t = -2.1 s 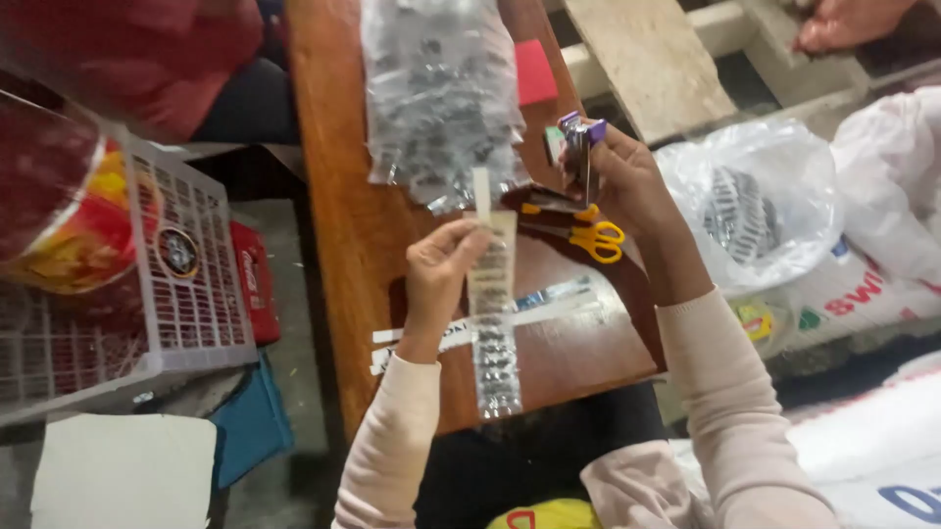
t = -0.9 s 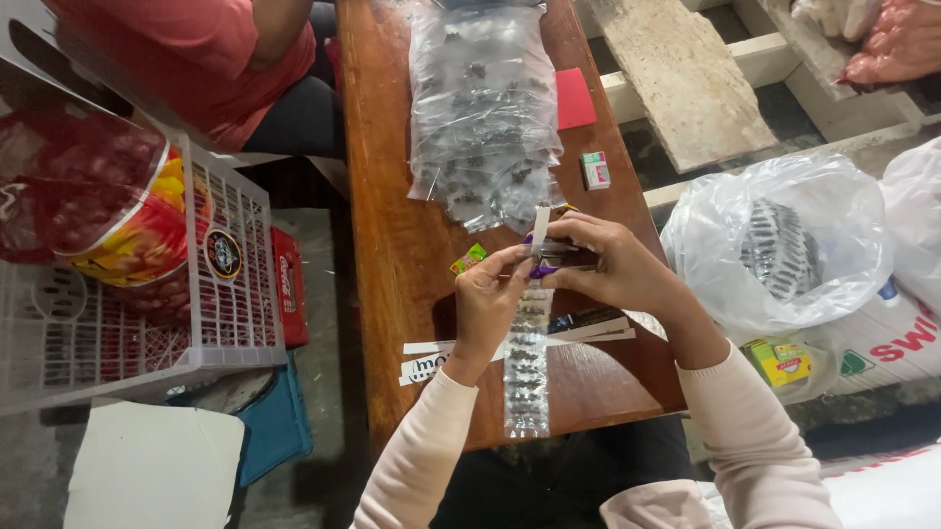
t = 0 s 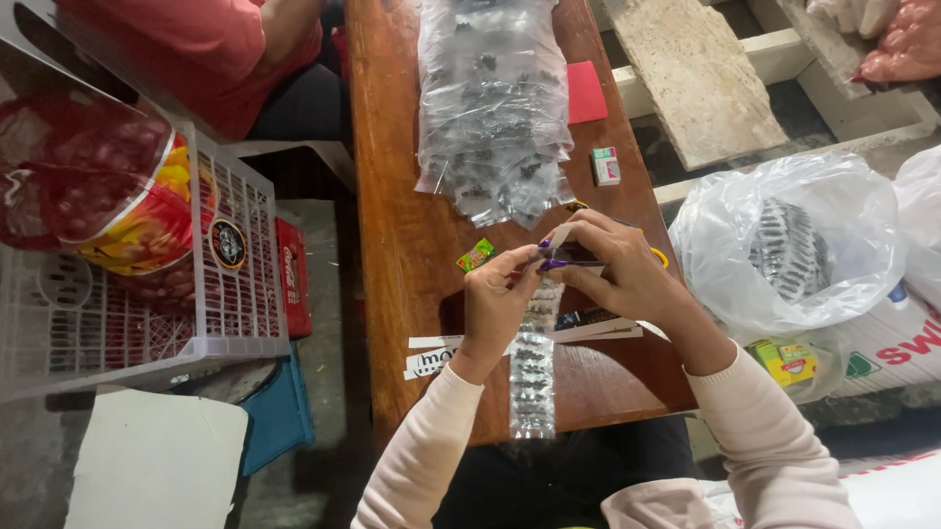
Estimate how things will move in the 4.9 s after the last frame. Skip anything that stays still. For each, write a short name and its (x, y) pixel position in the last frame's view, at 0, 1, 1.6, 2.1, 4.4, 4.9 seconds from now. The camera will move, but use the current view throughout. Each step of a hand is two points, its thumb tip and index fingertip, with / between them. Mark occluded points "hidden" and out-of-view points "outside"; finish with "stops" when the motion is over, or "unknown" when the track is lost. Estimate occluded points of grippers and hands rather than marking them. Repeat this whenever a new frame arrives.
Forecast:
paper strip filled with clear packets: (534, 341) (524, 325) (538, 320) (574, 335) (769, 229) hidden
purple and chrome stapler: (568, 257) (567, 284) stops
left hand: (542, 264)/(544, 250) (507, 237)/(503, 232) (509, 215)/(512, 218) (469, 235)/(501, 235) unknown
right hand: (544, 275)/(553, 255) (566, 257)/(542, 226) (545, 327)/(538, 282) (589, 342)/(572, 288) (749, 229)/(758, 222) (768, 147)/(768, 131)

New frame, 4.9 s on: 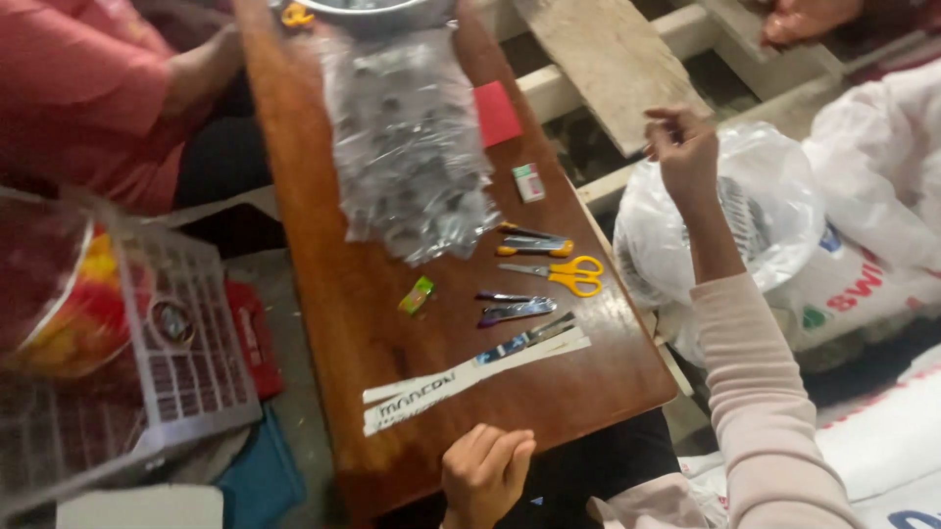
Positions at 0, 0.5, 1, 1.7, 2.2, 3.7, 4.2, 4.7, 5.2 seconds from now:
long white paper strip: (478, 366) (478, 366) (478, 366) (478, 366) (478, 366) (478, 366) (478, 366) (460, 369) (451, 286)
small clear plastic packet: hidden hidden hidden hidden hidden (429, 302) (405, 290) (411, 310) (408, 338)
left hand: (532, 440)/(529, 440) (513, 461)/(507, 467) (507, 447)/(503, 453) (519, 506)/(509, 509) (460, 451)/(475, 449) (410, 288)/(402, 260) (411, 301)/(400, 284) (420, 314)/(395, 277) (335, 316)/(346, 326)
right hand: (652, 130)/(649, 114) (491, 264)/(493, 224) (490, 253)/(496, 222) (447, 411)/(445, 391) (457, 410)/(441, 386) (457, 275)/(455, 264) (457, 264)/(458, 242) (467, 383)/(467, 362) (443, 306)/(447, 304)

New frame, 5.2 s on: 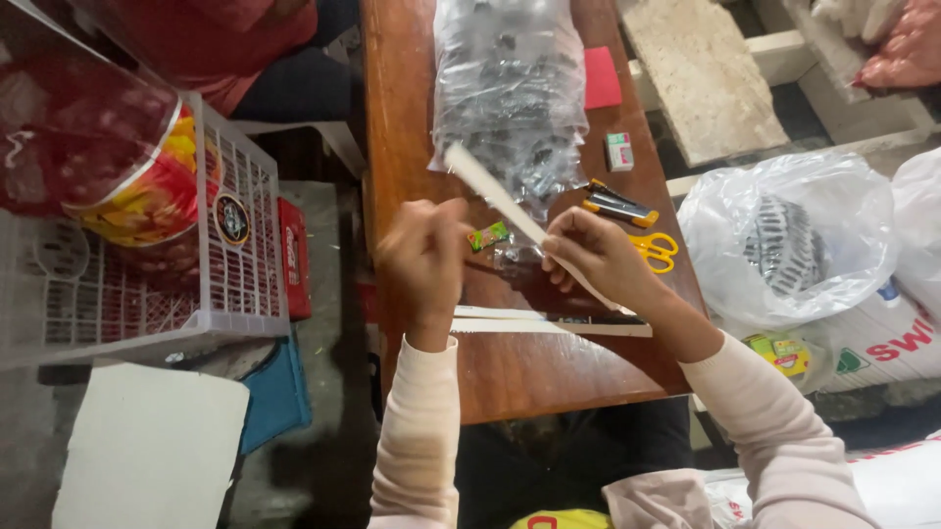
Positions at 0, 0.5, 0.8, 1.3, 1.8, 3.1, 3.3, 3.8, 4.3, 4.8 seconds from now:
long white paper strip: (538, 235) (462, 203) (376, 148) (417, 142) (514, 151) (516, 139) (478, 141) (480, 142) (507, 141) (517, 144)
small clear plastic packet: (516, 254) (516, 254) (516, 254) (507, 258) (542, 233) (542, 224) (540, 258) (512, 278) (532, 256) (535, 255)
left hand: (464, 210)/(468, 223) (452, 183)/(454, 193) (443, 185)/(453, 182) (460, 188)/(469, 184) (522, 212)/(522, 213) (519, 214)/(515, 208) (494, 205)/(489, 200) (500, 201)/(496, 193) (520, 229)/(527, 210) (524, 238)/(525, 213)
right hand: (544, 241)/(546, 241) (519, 249)/(518, 256) (530, 233)/(530, 228) (515, 263)/(517, 242) (536, 227)/(537, 223) (551, 216)/(552, 218) (545, 246)/(545, 245) (517, 267)/(516, 267) (538, 241)/(535, 243) (535, 243)/(535, 244)

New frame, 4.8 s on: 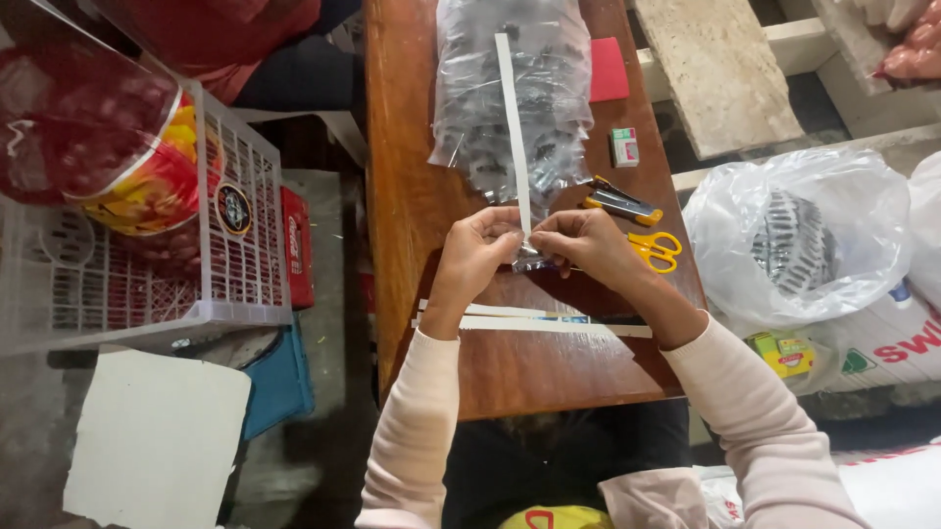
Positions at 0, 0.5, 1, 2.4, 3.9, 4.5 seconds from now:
long white paper strip: (516, 140) (497, 118) hidden (479, 158) (513, 156) (514, 156)
small clear plastic packet: (531, 256) (536, 242) (539, 249) (542, 283) (538, 271) (539, 269)
left hand: (522, 236)/(524, 211) (511, 220)/(506, 213) (520, 236)/(524, 233) (510, 225)/(508, 227) (518, 261)/(528, 215) (520, 265)/(529, 222)
right hand: (534, 241)/(534, 242) (552, 235)/(549, 231) (562, 270)/(556, 258) (548, 271)/(543, 272) (548, 256)/(540, 257) (587, 224)/(579, 219)

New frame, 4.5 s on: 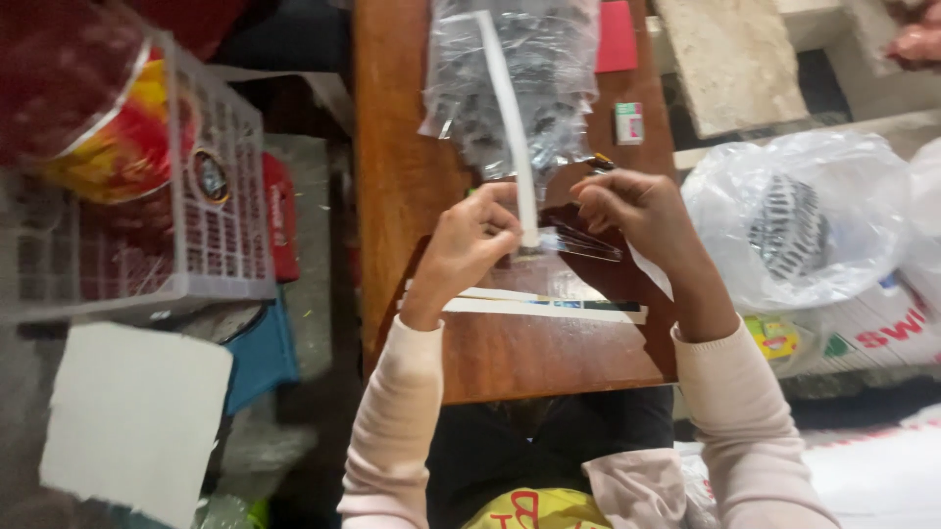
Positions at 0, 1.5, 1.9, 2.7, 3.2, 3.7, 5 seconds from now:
purple and chrome stapler: (584, 245) (572, 242) (571, 236) (581, 229) (574, 230) (547, 274) (568, 269)
long white paper strip: (513, 121) (535, 109) (532, 101) (568, 91) (561, 91) (479, 85) (472, 82)
small clear plastic packet: (535, 244) (540, 246) (545, 230) hidden hidden (519, 230) (506, 224)
left hand: (515, 239)/(526, 194) (532, 235)/(542, 198) (538, 233)/(545, 200) (547, 226)/(551, 195) (563, 241)/(554, 216) (514, 197)/(519, 194) (498, 188)/(503, 178)
right hand: (587, 198)/(579, 192) (557, 265)/(555, 225) (551, 257)/(553, 223) (555, 245)/(558, 218) (556, 245)/(559, 224) (546, 291)/(552, 252) (569, 216)/(576, 209)

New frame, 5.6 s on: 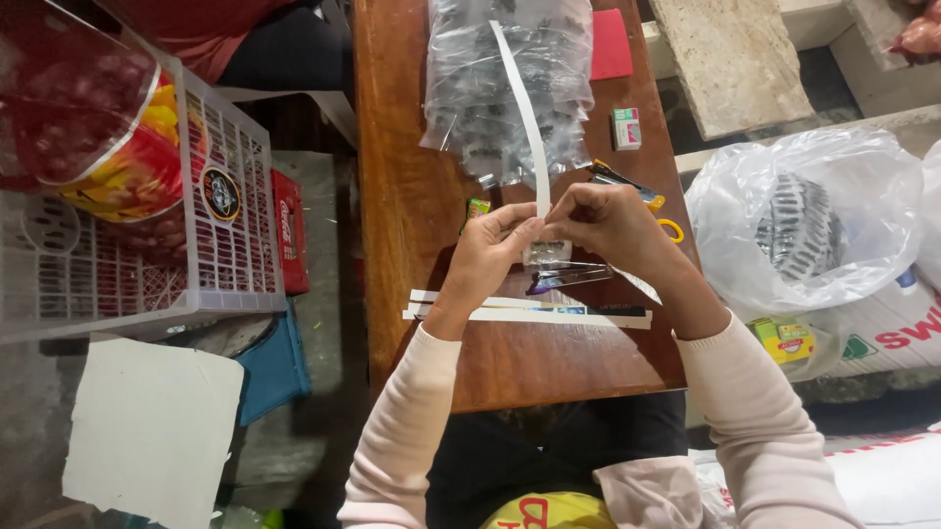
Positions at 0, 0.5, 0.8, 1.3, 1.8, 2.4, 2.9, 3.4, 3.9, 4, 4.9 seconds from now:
yellow and black stapler: (625, 184) (625, 184) (625, 184) (625, 184) (625, 184) (625, 184) (625, 184) (625, 184) (616, 180) (620, 184) (597, 196)
long white paper strip: (531, 129) (538, 110) (555, 112) (551, 124) (563, 110) (546, 122) stops
small clear plastic packet: (545, 254) (549, 254) (559, 249) (560, 255) (560, 251) (560, 249) (562, 251) (556, 241) (557, 246) (558, 246) (565, 245)
left hand: (532, 219)/(539, 206) (535, 221)/(541, 202) (549, 230)/(552, 217) (558, 253)/(556, 229) (558, 240)/(553, 227) (558, 233)/(551, 224) (562, 235)/(555, 225) (553, 229)/(551, 217) (553, 228)/(552, 217) (553, 229)/(550, 219) (558, 235)/(553, 218)
right hand: (541, 234)/(548, 226) (548, 228)/(559, 225) (554, 223)/(567, 223) (553, 227)/(569, 224) (555, 224)/(575, 223) (577, 207)/(582, 205) (573, 212)/(576, 215) (648, 150)/(648, 142) (607, 192)/(603, 166) (601, 211)/(593, 176) (560, 231)/(565, 190)

